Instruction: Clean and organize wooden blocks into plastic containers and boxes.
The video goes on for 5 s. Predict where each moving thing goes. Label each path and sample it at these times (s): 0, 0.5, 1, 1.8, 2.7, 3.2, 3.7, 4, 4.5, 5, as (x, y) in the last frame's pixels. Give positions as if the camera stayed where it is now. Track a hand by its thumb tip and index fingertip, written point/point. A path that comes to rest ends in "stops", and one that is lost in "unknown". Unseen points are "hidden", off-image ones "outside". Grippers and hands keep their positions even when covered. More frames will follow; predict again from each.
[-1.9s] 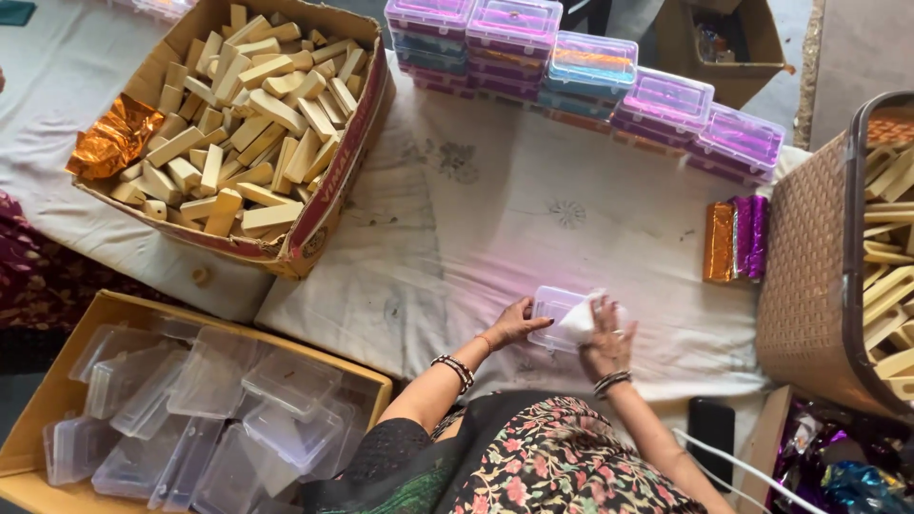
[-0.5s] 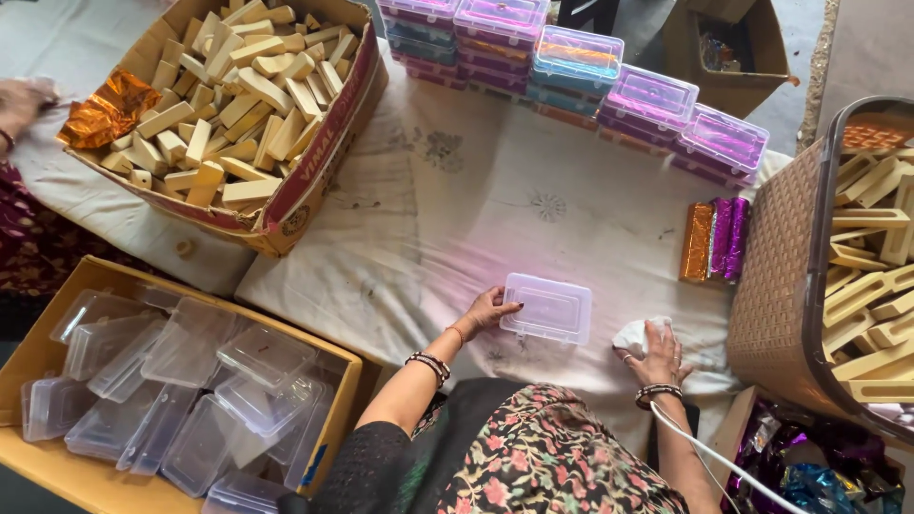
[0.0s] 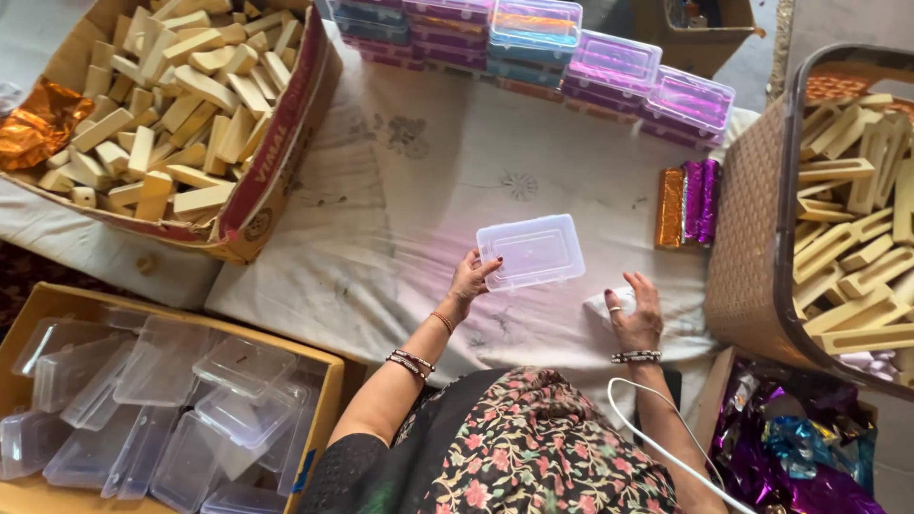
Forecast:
clear plastic hinged box: (530, 253) (549, 268) (540, 274) (552, 301) (512, 274) stops
white wiping cloth: (607, 303) (638, 306) (638, 306) (638, 306) (640, 307) (633, 303) stops
orange foil-wrapped block: (670, 207) (670, 207) (670, 207) (670, 207) (670, 207) (670, 207) (664, 201) (661, 203) (626, 240) (625, 243)
left hand: (499, 261)/(493, 251) (521, 275)/(493, 230) (521, 278)/(498, 240) (522, 320)/(529, 268) (470, 261)/(469, 246) (454, 273)/(450, 252) (457, 275)/(453, 254) (456, 276)/(452, 256) stops
right hand: (607, 294)/(629, 273) (604, 286)/(603, 268) (574, 294)/(588, 276) (631, 277)/(597, 285) (626, 332)/(634, 309) (651, 256)/(670, 249) (651, 235)/(684, 230) (654, 240)/(671, 237) (633, 281)/(646, 270) (629, 281)/(646, 274)

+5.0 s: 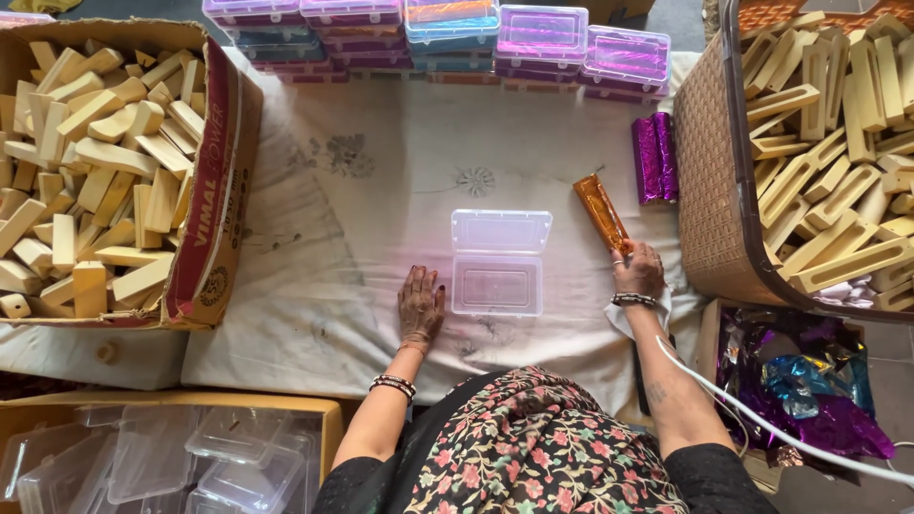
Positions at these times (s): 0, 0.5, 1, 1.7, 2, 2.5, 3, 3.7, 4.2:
orange foil-wrapped block: (601, 214) (612, 233) (519, 283) (498, 283) (496, 282) (485, 285) (489, 302) (497, 301) (497, 301)
left hand: (440, 287)/(433, 272) (442, 290)/(434, 273) (458, 302)/(444, 272) (458, 303)/(444, 271) (458, 303)/(443, 272) (458, 302)/(442, 272) (455, 302)/(442, 272) (445, 292)/(433, 269) (447, 292)/(435, 270)
right hand: (613, 250)/(628, 240) (656, 258)/(650, 257) (563, 275)/(559, 279) (531, 254)/(530, 264) (532, 253)/(537, 259) (495, 278)/(497, 255) (503, 303)/(487, 285) (606, 209)/(610, 204) (628, 189)/(648, 178)

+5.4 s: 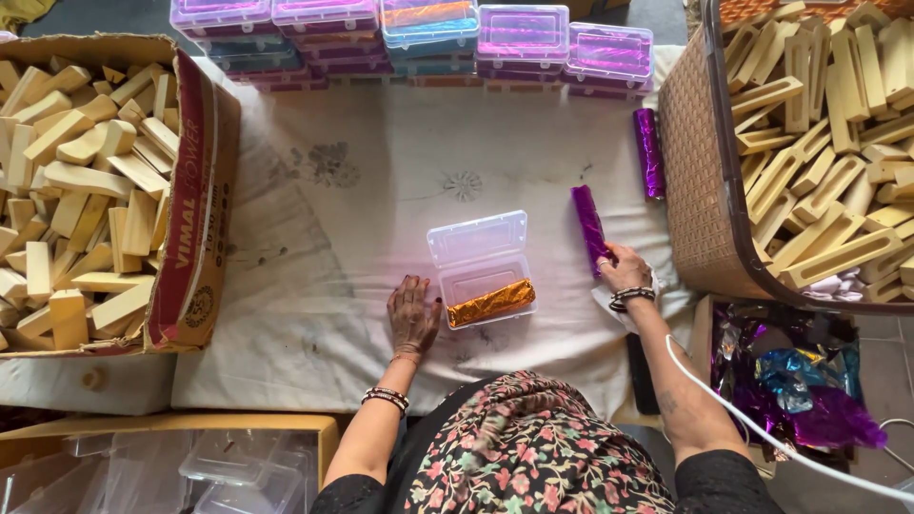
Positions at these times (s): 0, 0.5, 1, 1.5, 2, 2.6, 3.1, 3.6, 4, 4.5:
purple foil-wrapped block: (590, 228) (593, 228) (586, 238) (534, 283) (529, 290) (504, 276) (504, 278) (496, 286) (500, 281) (492, 287)
left hand: (438, 299)/(425, 279) (436, 299)/(425, 279) (433, 290)/(419, 266) (493, 299)/(481, 229) (488, 307)/(491, 270) (461, 272)/(460, 270) (468, 291)/(467, 271) (462, 280)/(464, 280) (467, 300)/(464, 281) (459, 295)/(455, 285)
right hand: (600, 258)/(606, 242) (588, 259)/(609, 236) (617, 259)/(608, 254) (587, 285)/(551, 288) (576, 285)/(547, 293) (566, 262)/(531, 265) (543, 274)/(537, 261) (542, 271)/(534, 263) (538, 280)/(532, 261) (524, 275)/(523, 264)

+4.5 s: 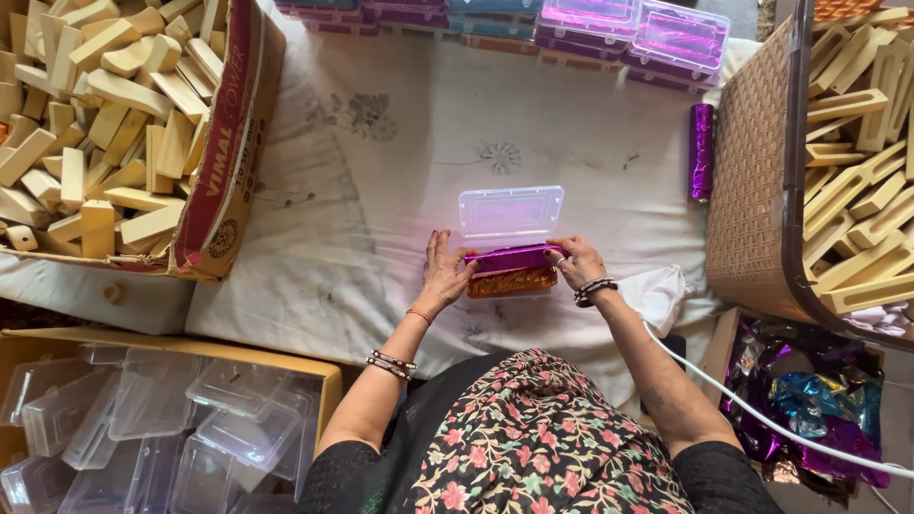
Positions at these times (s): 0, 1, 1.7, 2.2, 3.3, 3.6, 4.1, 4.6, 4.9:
purple foil-wrapped block: (701, 151) (701, 151) (700, 124) (695, 138) (624, 221) (620, 230) (546, 268) (538, 263) (533, 253)
left hand: (478, 264)/(475, 252) (463, 254)/(450, 230) (465, 262)/(455, 237) (467, 264)/(456, 240) (461, 262)/(453, 242) (476, 248)/(473, 230) (506, 267)/(515, 228) (498, 276)/(507, 246) (493, 259)/(496, 243)
right hand: (547, 252)/(547, 241) (556, 246)/(559, 243) (675, 170)/(697, 149) (687, 175)/(687, 165) (633, 250)/(638, 232) (656, 262)/(642, 240) (595, 269)/(574, 257) (589, 257)/(570, 253) (592, 237)/(565, 244)

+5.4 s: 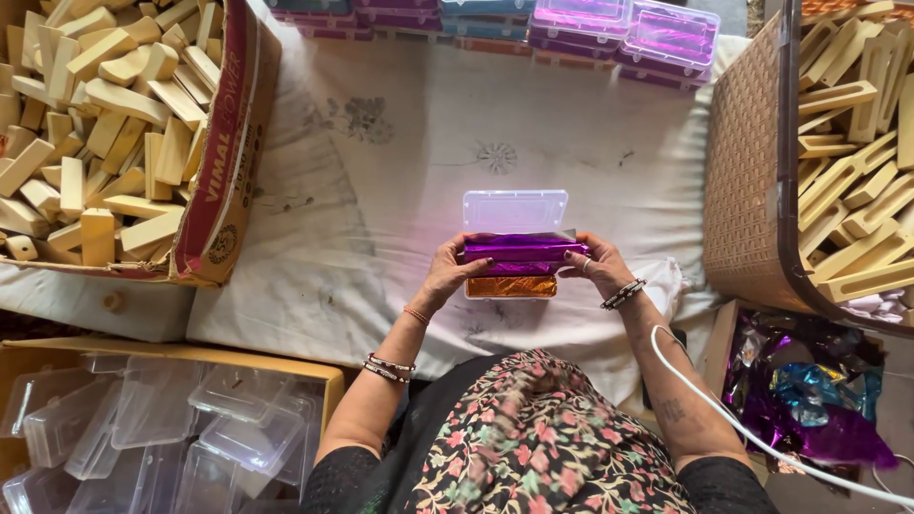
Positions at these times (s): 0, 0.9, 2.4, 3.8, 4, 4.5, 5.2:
clear plastic hinged box: (513, 250) (513, 250) (513, 250) (511, 268) stops
left hand: (488, 260)/(489, 239) (477, 254)/(475, 241) (411, 235)/(431, 233) (481, 274)/(461, 241) (474, 269)/(453, 236) (469, 271)/(458, 239) (472, 293)/(462, 249)
right hand: (568, 253)/(562, 240) (544, 248)/(545, 240) (608, 239)/(589, 248) (537, 278)/(537, 250) (536, 277)/(544, 245) (544, 280)/(555, 257) (550, 280)/(560, 266)

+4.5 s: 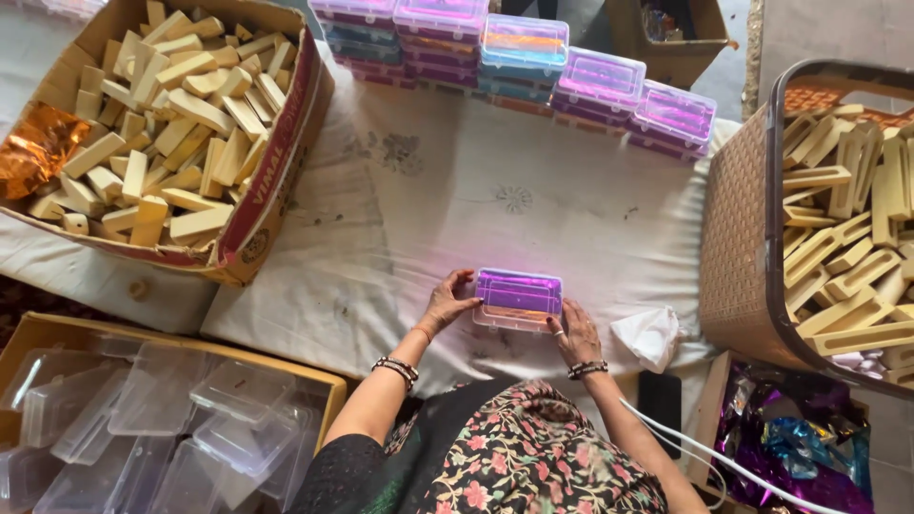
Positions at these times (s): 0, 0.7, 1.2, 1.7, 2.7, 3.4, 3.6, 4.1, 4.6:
clear plastic hinged box: (517, 298) (517, 301) (513, 300) (511, 285) (643, 107) (615, 71) stops
orange foil-wrapped block: (516, 314) (510, 315) (507, 313) (510, 300) (637, 123) (609, 87) stops
purple foil-wrapped block: (518, 300) (515, 302) (512, 300) (510, 286) (643, 107) (615, 70) stops
purple foil-wrapped block: (520, 283) (517, 285) (514, 284) (509, 269) (648, 89) (619, 49) stops
left hand: (480, 301)/(472, 271) (482, 321)/(476, 279) (479, 320)/(474, 281) (475, 305)/(469, 271) (465, 280)/(460, 256) stops
right hand: (549, 317)/(562, 297) (555, 320)/(565, 309) (557, 321)/(567, 316) (551, 304)/(555, 297) (681, 131)/(685, 131) (642, 93)/(648, 86) (658, 115)/(676, 114) (576, 310)/(595, 285) (548, 349)/(582, 315)

